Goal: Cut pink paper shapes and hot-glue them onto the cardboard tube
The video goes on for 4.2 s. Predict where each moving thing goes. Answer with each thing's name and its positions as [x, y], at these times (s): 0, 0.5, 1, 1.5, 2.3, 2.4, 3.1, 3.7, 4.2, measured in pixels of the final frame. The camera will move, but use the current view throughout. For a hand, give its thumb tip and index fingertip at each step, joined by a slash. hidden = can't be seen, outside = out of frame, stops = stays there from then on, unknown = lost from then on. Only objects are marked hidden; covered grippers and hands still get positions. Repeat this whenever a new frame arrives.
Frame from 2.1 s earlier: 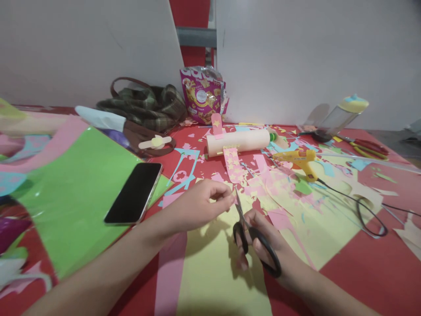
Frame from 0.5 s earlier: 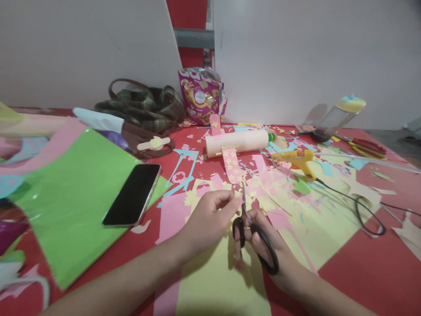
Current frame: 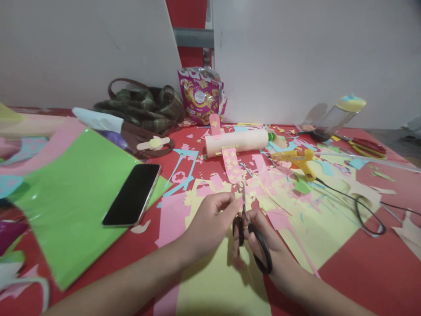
black-handled scissors: [245, 222] [245, 222] [245, 220] [269, 205] [268, 205] [268, 205] [247, 220] stops
small pink paper piece: [240, 198] [241, 200] [242, 202] [250, 220] [248, 218] [248, 217] [236, 194] stops
left hand: [242, 200]/[232, 220] [246, 200]/[239, 223] [246, 201]/[236, 222] [250, 226]/[243, 244] [249, 218]/[235, 230] [249, 216]/[234, 230] [237, 195]/[230, 209] [237, 196]/[232, 211] [237, 197]/[231, 212]
right hand: [247, 233]/[247, 233] [247, 231]/[247, 231] [244, 229]/[250, 231] [251, 219]/[266, 211] [249, 220]/[264, 211] [249, 219]/[263, 211] [260, 248]/[250, 230] [260, 243]/[250, 228] [260, 246]/[250, 235]

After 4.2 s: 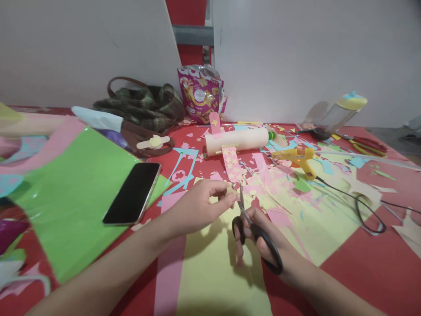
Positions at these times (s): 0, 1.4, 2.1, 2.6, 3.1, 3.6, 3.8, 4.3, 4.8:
left hand: [237, 195]/[231, 211] [232, 199]/[218, 212] [233, 199]/[221, 213] [235, 199]/[227, 214] [238, 200]/[231, 215] stops
right hand: [260, 244]/[250, 233] [252, 245]/[249, 233] [250, 241]/[249, 232] [253, 239]/[251, 235] [258, 237]/[252, 234] [257, 236]/[251, 233] [255, 236]/[250, 233] [247, 233]/[248, 232] [243, 232]/[248, 233]

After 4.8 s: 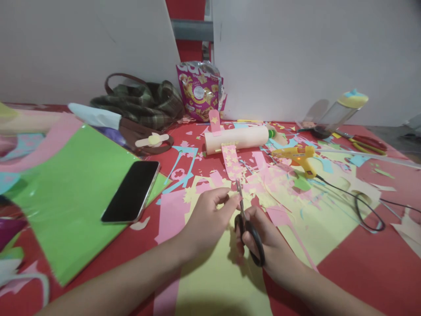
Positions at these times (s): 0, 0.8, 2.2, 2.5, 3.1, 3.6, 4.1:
black-handled scissors: [243, 218] [269, 204] [254, 211] [245, 217] stops
small pink paper piece: [239, 197] [250, 222] [234, 191] [232, 187] [237, 193] stops
left hand: [241, 196]/[232, 214] [247, 223]/[241, 240] [234, 189]/[228, 203] [232, 185]/[224, 199] [236, 195]/[229, 208] stops
right hand: [243, 231]/[248, 231] [249, 221]/[266, 209] [249, 230]/[257, 217] [252, 244]/[249, 228] [253, 243]/[247, 229] [254, 237]/[248, 228] [254, 234]/[253, 232]

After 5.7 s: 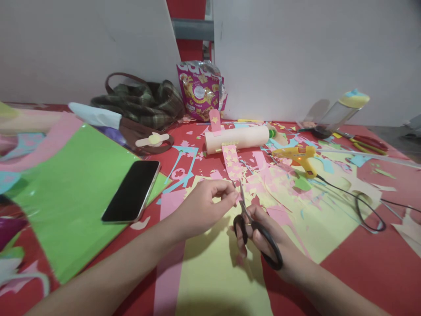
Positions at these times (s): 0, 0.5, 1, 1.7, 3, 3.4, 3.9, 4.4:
black-handled scissors: [246, 217] [246, 216] [245, 217] [244, 218] [244, 218] [243, 218] [243, 218] [266, 202]
small pink paper piece: [238, 193] [240, 194] [239, 196] [239, 197] [240, 200] [239, 199] [238, 200] [247, 215]
left hand: [238, 194]/[231, 209] [240, 195]/[232, 210] [241, 196]/[235, 215] [242, 200]/[235, 218] [242, 201]/[236, 219] [241, 199]/[235, 219] [237, 200]/[232, 217] [245, 210]/[238, 225]
right hand: [256, 233]/[251, 229] [256, 231]/[254, 229] [251, 231]/[249, 230] [247, 230]/[248, 230] [245, 229]/[248, 232] [244, 229]/[248, 230] [242, 229]/[250, 226] [258, 216]/[265, 210]

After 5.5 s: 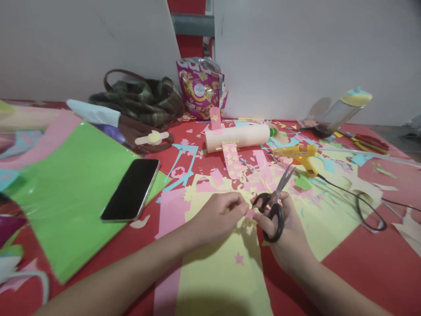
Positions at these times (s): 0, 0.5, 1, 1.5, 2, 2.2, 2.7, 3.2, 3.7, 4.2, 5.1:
black-handled scissors: [273, 199] [261, 204] [246, 215] stops
small pink paper piece: [250, 213] [242, 202] [237, 189] [238, 190] [237, 190] [237, 190] [236, 191] [237, 192] [237, 192] [238, 193] [239, 194]
left hand: [246, 205]/[243, 220] [242, 197]/[236, 213] [236, 190]/[230, 205] [238, 194]/[230, 209] [236, 195]/[230, 209] [235, 194]/[230, 209] [235, 194]/[226, 208] [236, 194]/[228, 208] [235, 194]/[229, 209] [236, 194]/[229, 210] [238, 197]/[233, 216]
right hand: [254, 211]/[270, 204] [251, 226]/[263, 211] [260, 247]/[250, 226] [262, 250]/[250, 229] [264, 247]/[251, 229] [261, 247]/[251, 230] [256, 238]/[252, 231] [259, 236]/[252, 229] [256, 235]/[252, 228] [256, 234]/[251, 229] [259, 232]/[250, 231]

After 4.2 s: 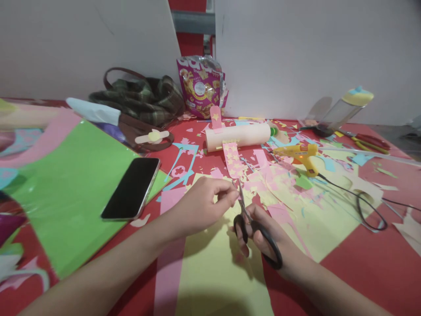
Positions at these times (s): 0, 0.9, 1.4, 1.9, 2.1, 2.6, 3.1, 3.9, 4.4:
black-handled scissors: [246, 217] [247, 216] [246, 216] [245, 217] [246, 217] [245, 217] [246, 216] [268, 199] [268, 199]
small pink paper piece: [238, 192] [240, 194] [240, 195] [240, 196] [241, 197] [241, 198] [242, 198] [251, 208] [248, 213]
left hand: [236, 193]/[230, 209] [239, 196]/[233, 215] [242, 196]/[238, 216] [244, 197]/[237, 219] [243, 199]/[239, 219] [243, 199]/[238, 221] [244, 200]/[238, 220] [248, 208]/[246, 222] [239, 202]/[237, 217]
right hand: [257, 234]/[251, 228] [259, 231]/[250, 230] [256, 230]/[250, 229] [250, 229]/[249, 229] [249, 229]/[250, 229] [249, 228]/[250, 228] [247, 228]/[250, 229] [253, 208]/[267, 203] [251, 209]/[267, 204]

